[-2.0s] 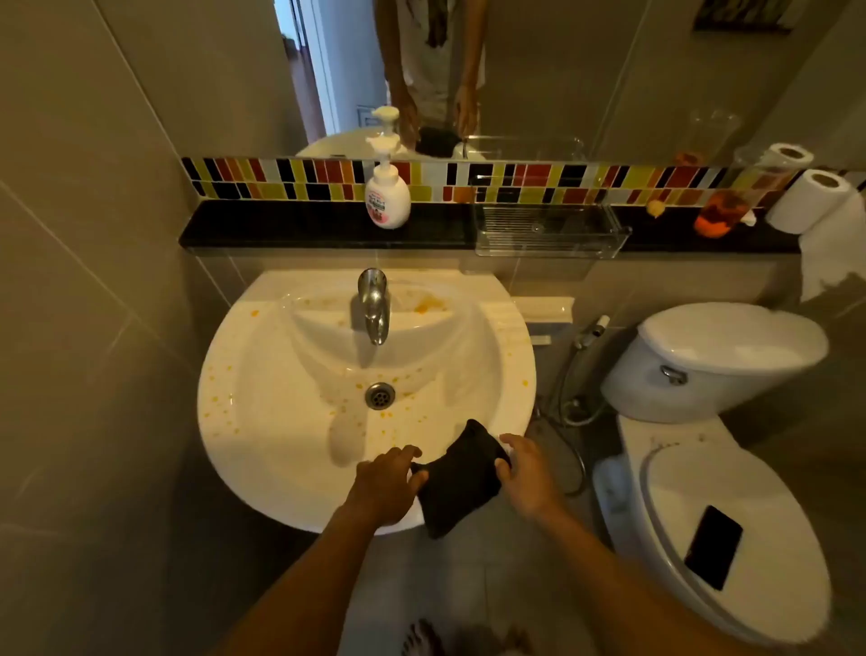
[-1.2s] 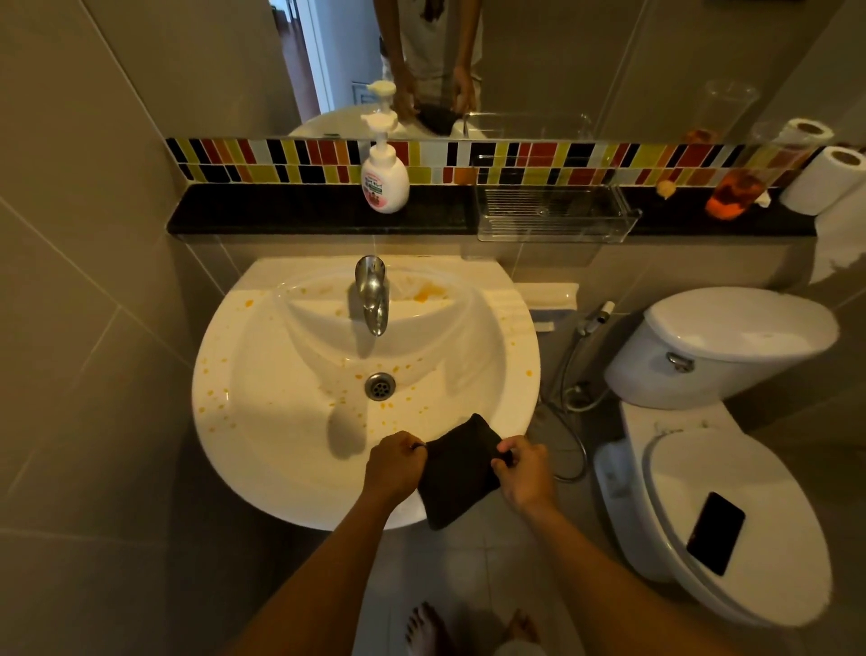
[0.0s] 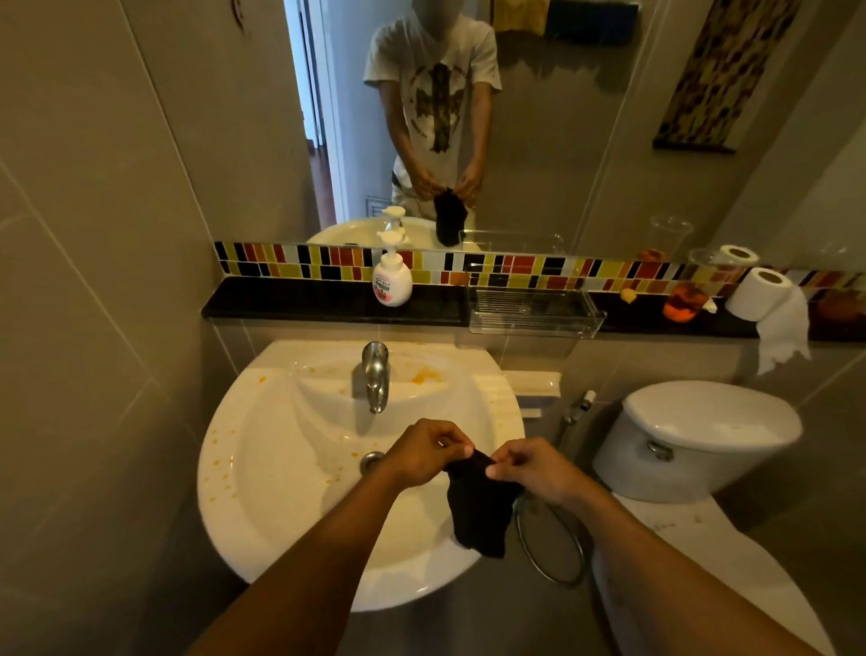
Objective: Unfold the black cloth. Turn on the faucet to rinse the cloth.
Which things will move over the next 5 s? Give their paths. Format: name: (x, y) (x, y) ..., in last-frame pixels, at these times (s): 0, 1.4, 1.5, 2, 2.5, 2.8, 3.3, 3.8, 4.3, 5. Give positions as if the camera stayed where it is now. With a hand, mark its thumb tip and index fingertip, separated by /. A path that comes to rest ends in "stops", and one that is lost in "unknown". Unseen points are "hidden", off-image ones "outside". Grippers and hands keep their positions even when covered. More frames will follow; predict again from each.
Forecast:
black cloth: (480, 500) (500, 519) (497, 524) (480, 504) (458, 511) (461, 495) (472, 436) (460, 401) (469, 417) (478, 422)
left hand: (471, 449)/(475, 450) (433, 498)/(435, 493) (434, 503)/(434, 499) (444, 462)/(445, 463) (433, 406)/(433, 394) (401, 365)/(382, 340) (391, 352)/(381, 345) stops
right hand: (487, 471)/(488, 470) (577, 534)/(577, 537) (579, 555)/(576, 554) (559, 492)/(555, 494) (479, 492)/(516, 473) (484, 473)/(521, 460) (491, 409)/(516, 390) (455, 366)/(460, 345) (484, 404)/(499, 380) (496, 400)/(513, 382)

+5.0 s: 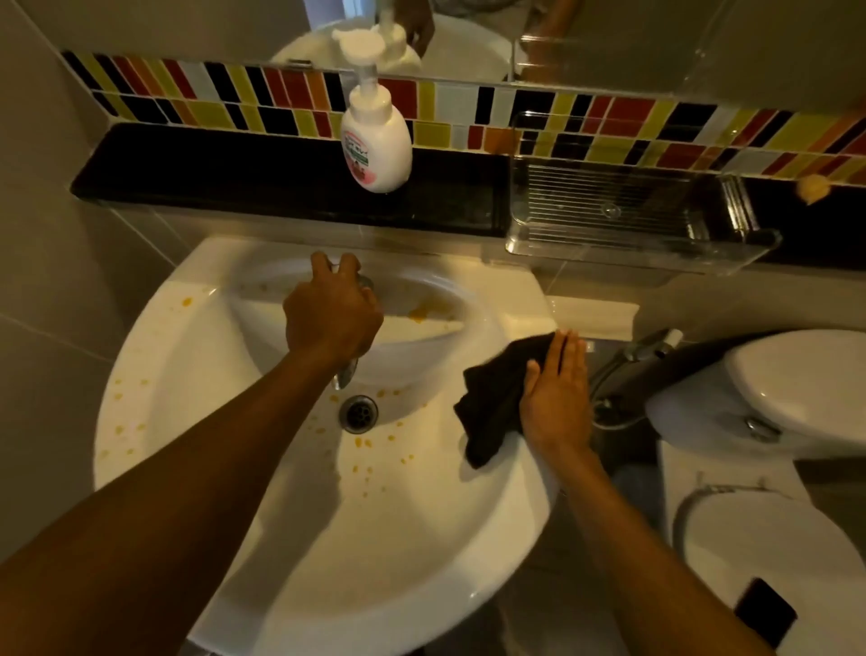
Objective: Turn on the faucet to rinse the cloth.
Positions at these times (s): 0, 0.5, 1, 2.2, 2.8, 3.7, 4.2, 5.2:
black cloth: (502, 390) (493, 314) (498, 314) (475, 326) (400, 289) (411, 315) (429, 320) (501, 367)
right hand: (535, 361)/(566, 333) (460, 299)/(465, 262) (462, 315)/(475, 278) (482, 336)/(495, 285) (344, 331)/(371, 297) (398, 310)/(383, 266) (417, 294)/(406, 257) (521, 363)/(549, 313)

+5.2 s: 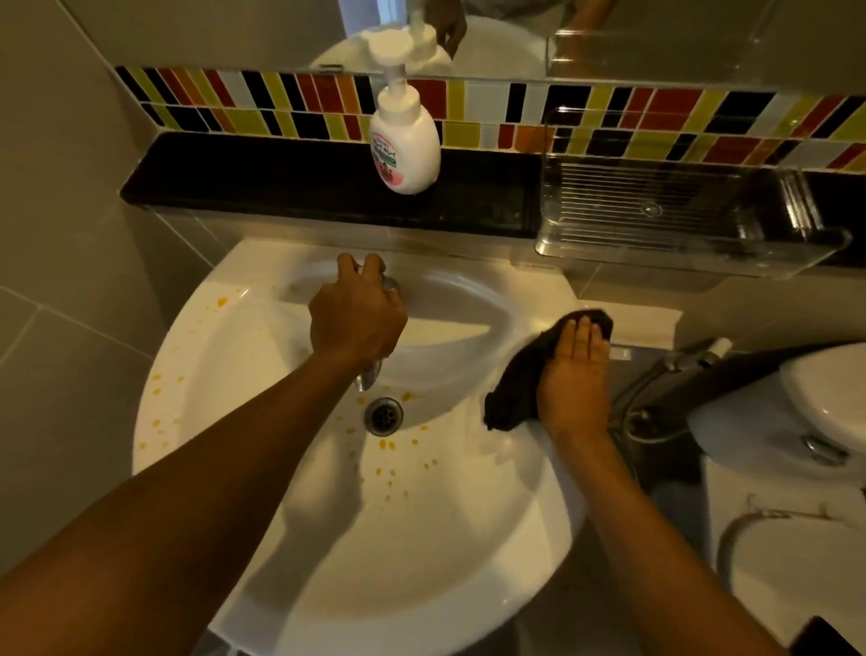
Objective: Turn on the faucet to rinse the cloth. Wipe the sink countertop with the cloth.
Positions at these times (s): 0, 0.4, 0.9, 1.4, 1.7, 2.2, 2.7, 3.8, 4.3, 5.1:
black cloth: (529, 373) (478, 314) (443, 322) (464, 347) (476, 348) (492, 358) (484, 377) (74, 592) (131, 591) (169, 531)
left hand: (391, 281)/(377, 263) (391, 281)/(378, 264) (392, 281)/(378, 262) (388, 283)/(375, 264) (389, 285)/(375, 265) (404, 292)/(376, 256) (486, 417)/(469, 379) outside outside/(10, 602) (167, 580)/(180, 567)
right hand: (551, 369)/(581, 318) (459, 328)/(467, 282) (394, 343)/(413, 306) (490, 338)/(491, 311) (519, 320)/(531, 279) (533, 324)/(529, 313) (472, 337)/(466, 326) (180, 502)/(193, 497) (219, 497)/(235, 498) (137, 552)/(122, 517)

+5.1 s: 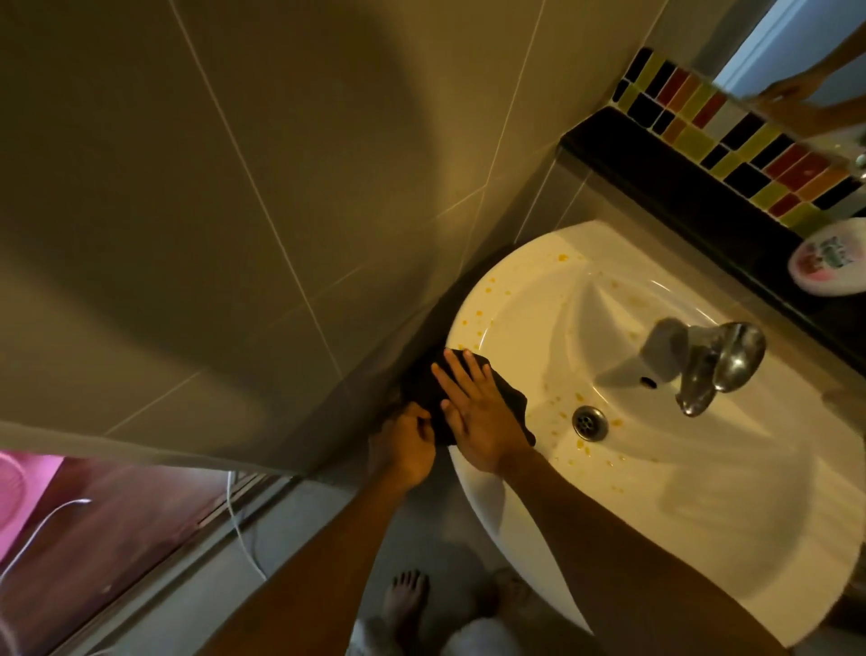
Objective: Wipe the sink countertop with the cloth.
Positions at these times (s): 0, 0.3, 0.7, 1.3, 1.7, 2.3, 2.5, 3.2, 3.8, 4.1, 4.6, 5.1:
black cloth: (453, 396) (471, 349) (510, 282) (572, 249) (599, 256) (628, 311) (632, 307) (633, 336) (674, 316) (651, 330) (660, 327) (748, 355)
left hand: (425, 426)/(428, 422) (437, 373)/(414, 359) (492, 314)/(455, 285) (504, 304)/(466, 283) (504, 304)/(466, 285) (506, 304)/(468, 286) stops
right hand: (445, 398)/(437, 364) (462, 332)/(455, 304) (511, 258)/(511, 236) (602, 255)/(621, 231) (600, 281)/(611, 248) (615, 367)/(648, 320) (618, 340)/(650, 298) (622, 359)/(653, 327) (660, 283)/(722, 297) (611, 298)/(681, 278) (689, 310)/(690, 303) (757, 386)/(767, 395)

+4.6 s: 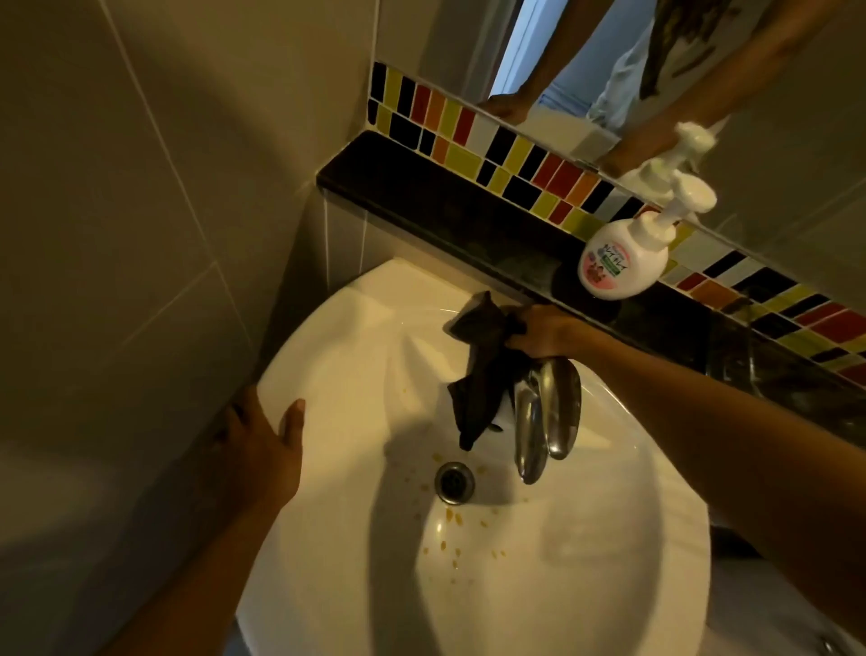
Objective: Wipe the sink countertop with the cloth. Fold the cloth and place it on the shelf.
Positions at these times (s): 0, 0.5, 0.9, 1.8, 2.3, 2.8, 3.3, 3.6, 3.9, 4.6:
black cloth: (489, 363) (573, 367) (521, 347) (458, 355) (410, 283) (307, 339) (266, 630) outside outside outside
left hand: (302, 405)/(245, 391) (303, 408)/(248, 392) (306, 407)/(250, 395) (304, 406)/(250, 394) (292, 402)/(247, 386) (183, 404)/(233, 403) (104, 529)/(168, 507) (262, 560)/(254, 539) (415, 599)/(410, 570) outside
right hand: (508, 339)/(509, 327) (588, 400)/(599, 403) (533, 403)/(548, 345) (428, 372)/(464, 346) (357, 296)/(364, 281) (286, 367)/(292, 327) outside/(235, 638) outside outside outside

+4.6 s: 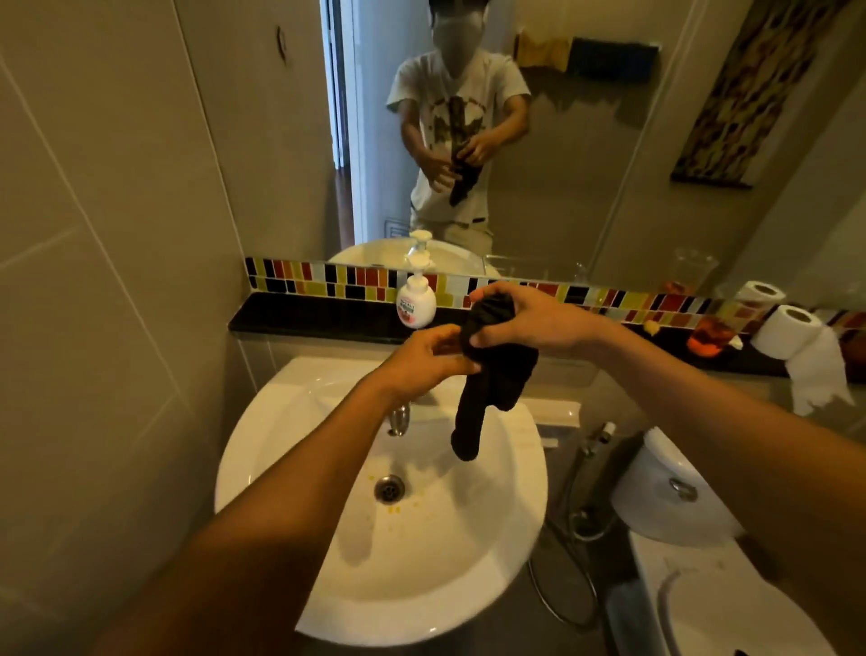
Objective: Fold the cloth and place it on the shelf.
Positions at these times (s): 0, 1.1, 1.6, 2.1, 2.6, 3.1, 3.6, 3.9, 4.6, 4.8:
black cloth: (494, 368) (400, 275) (373, 300) (363, 323) (418, 330) (392, 338) (415, 296) (413, 301) (457, 322) (453, 352)
left hand: (475, 365)/(481, 337) (351, 230)/(342, 222) (276, 240)/(275, 235) (321, 206)/(318, 215) (385, 211)/(382, 219) (373, 212)/(375, 219) (389, 274)/(388, 245) (360, 230)/(361, 223) (451, 294)/(450, 277) (449, 287)/(450, 271)
right hand: (473, 340)/(466, 304) (434, 157)/(439, 158) (460, 197)/(478, 207) (412, 210)/(413, 224) (396, 206)/(388, 211) (388, 219)/(380, 205) (420, 190)/(407, 179) (467, 191)/(455, 192) (502, 200)/(511, 183) (493, 287)/(477, 308)

